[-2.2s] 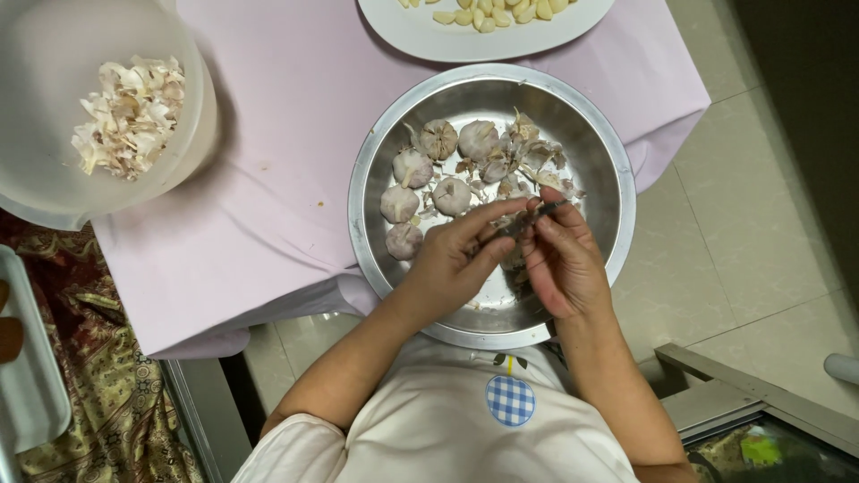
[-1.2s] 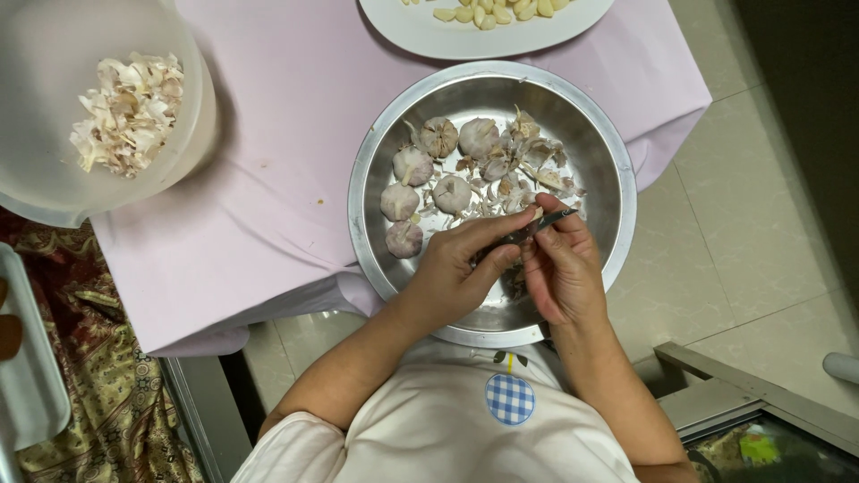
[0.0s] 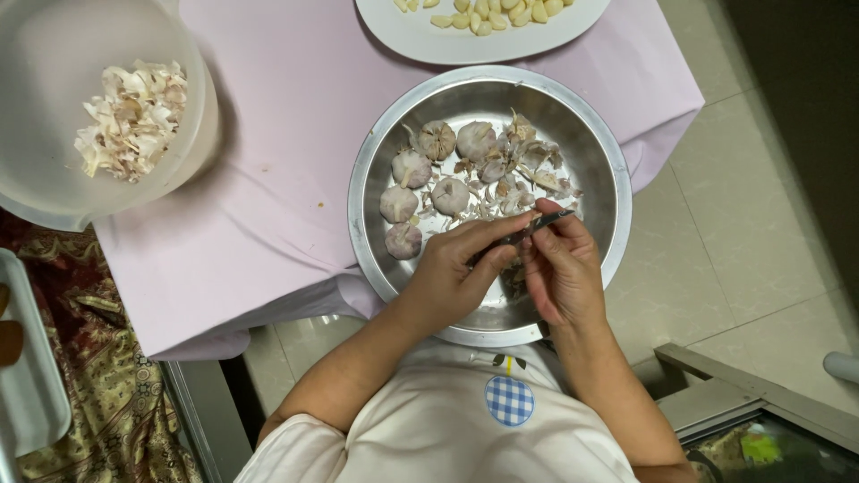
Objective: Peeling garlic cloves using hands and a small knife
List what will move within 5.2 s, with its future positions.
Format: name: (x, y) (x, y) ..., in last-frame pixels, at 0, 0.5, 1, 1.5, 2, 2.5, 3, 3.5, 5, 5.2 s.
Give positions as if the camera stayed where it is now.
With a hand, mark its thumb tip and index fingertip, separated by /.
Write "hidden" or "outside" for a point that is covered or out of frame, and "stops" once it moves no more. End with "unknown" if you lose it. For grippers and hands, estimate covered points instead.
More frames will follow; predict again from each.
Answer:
small knife with dark green handle: (514, 237) (520, 248) (501, 230) (493, 226) (519, 244) (506, 248) (507, 241) (508, 241) (501, 263) (491, 233)
garlic clove: (536, 217) (540, 225) (534, 241) (541, 226) (536, 228) (533, 225) (534, 222) (535, 227) (543, 214) (540, 211)
left hand: (516, 246)/(532, 213) (515, 257)/(533, 227) (497, 241)/(513, 207) (499, 237)/(508, 202) (521, 254)/(534, 212) (508, 250)/(533, 220) (503, 245)/(520, 215) (505, 252)/(523, 217) (503, 258)/(523, 226) (490, 238)/(505, 198)
right hand: (538, 231)/(541, 205) (545, 233)/(547, 215) (538, 247)/(542, 224) (548, 229)/(547, 210) (546, 228)/(539, 208) (542, 231)/(537, 208) (545, 224)/(541, 207) (547, 226)/(541, 211) (544, 212)/(544, 200) (546, 213)/(546, 198)

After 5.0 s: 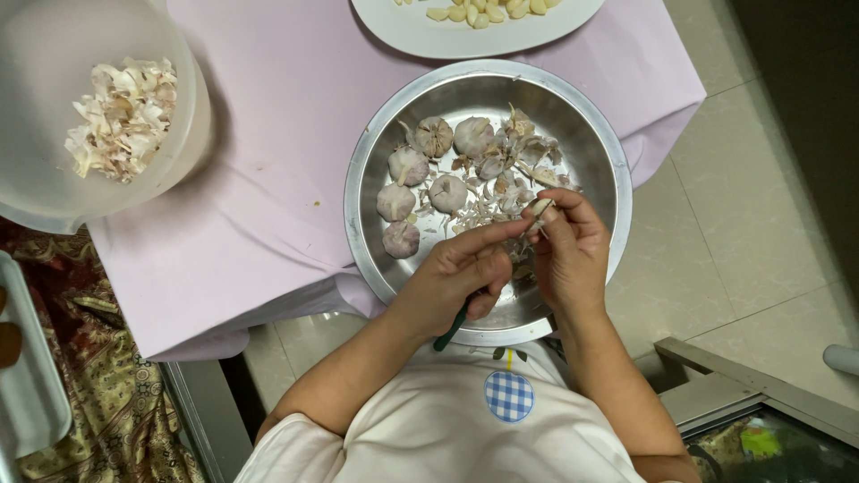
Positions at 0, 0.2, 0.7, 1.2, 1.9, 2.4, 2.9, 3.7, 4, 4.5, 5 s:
small knife with dark green handle: (499, 262) (490, 232) (515, 241) (514, 236) (514, 237) (518, 235) (509, 230) (521, 244) (517, 237) (518, 239) (498, 225)
left hand: (502, 256)/(523, 224) (489, 237)/(504, 195) (511, 255)/(525, 210) (507, 245)/(533, 214) (506, 248)/(532, 214) (513, 247)/(536, 211) (508, 238)/(536, 209) (516, 255)/(533, 211) (516, 248)/(537, 211) (513, 252)/(532, 213) (508, 239)/(534, 203)
right hand: (544, 208)/(544, 196) (546, 210)/(545, 194) (545, 221)/(551, 201) (543, 223)/(548, 201) (538, 222)/(545, 201) (538, 224)/(559, 183) (535, 226)/(575, 177) (550, 217)/(547, 195) (551, 223)/(546, 202) stops

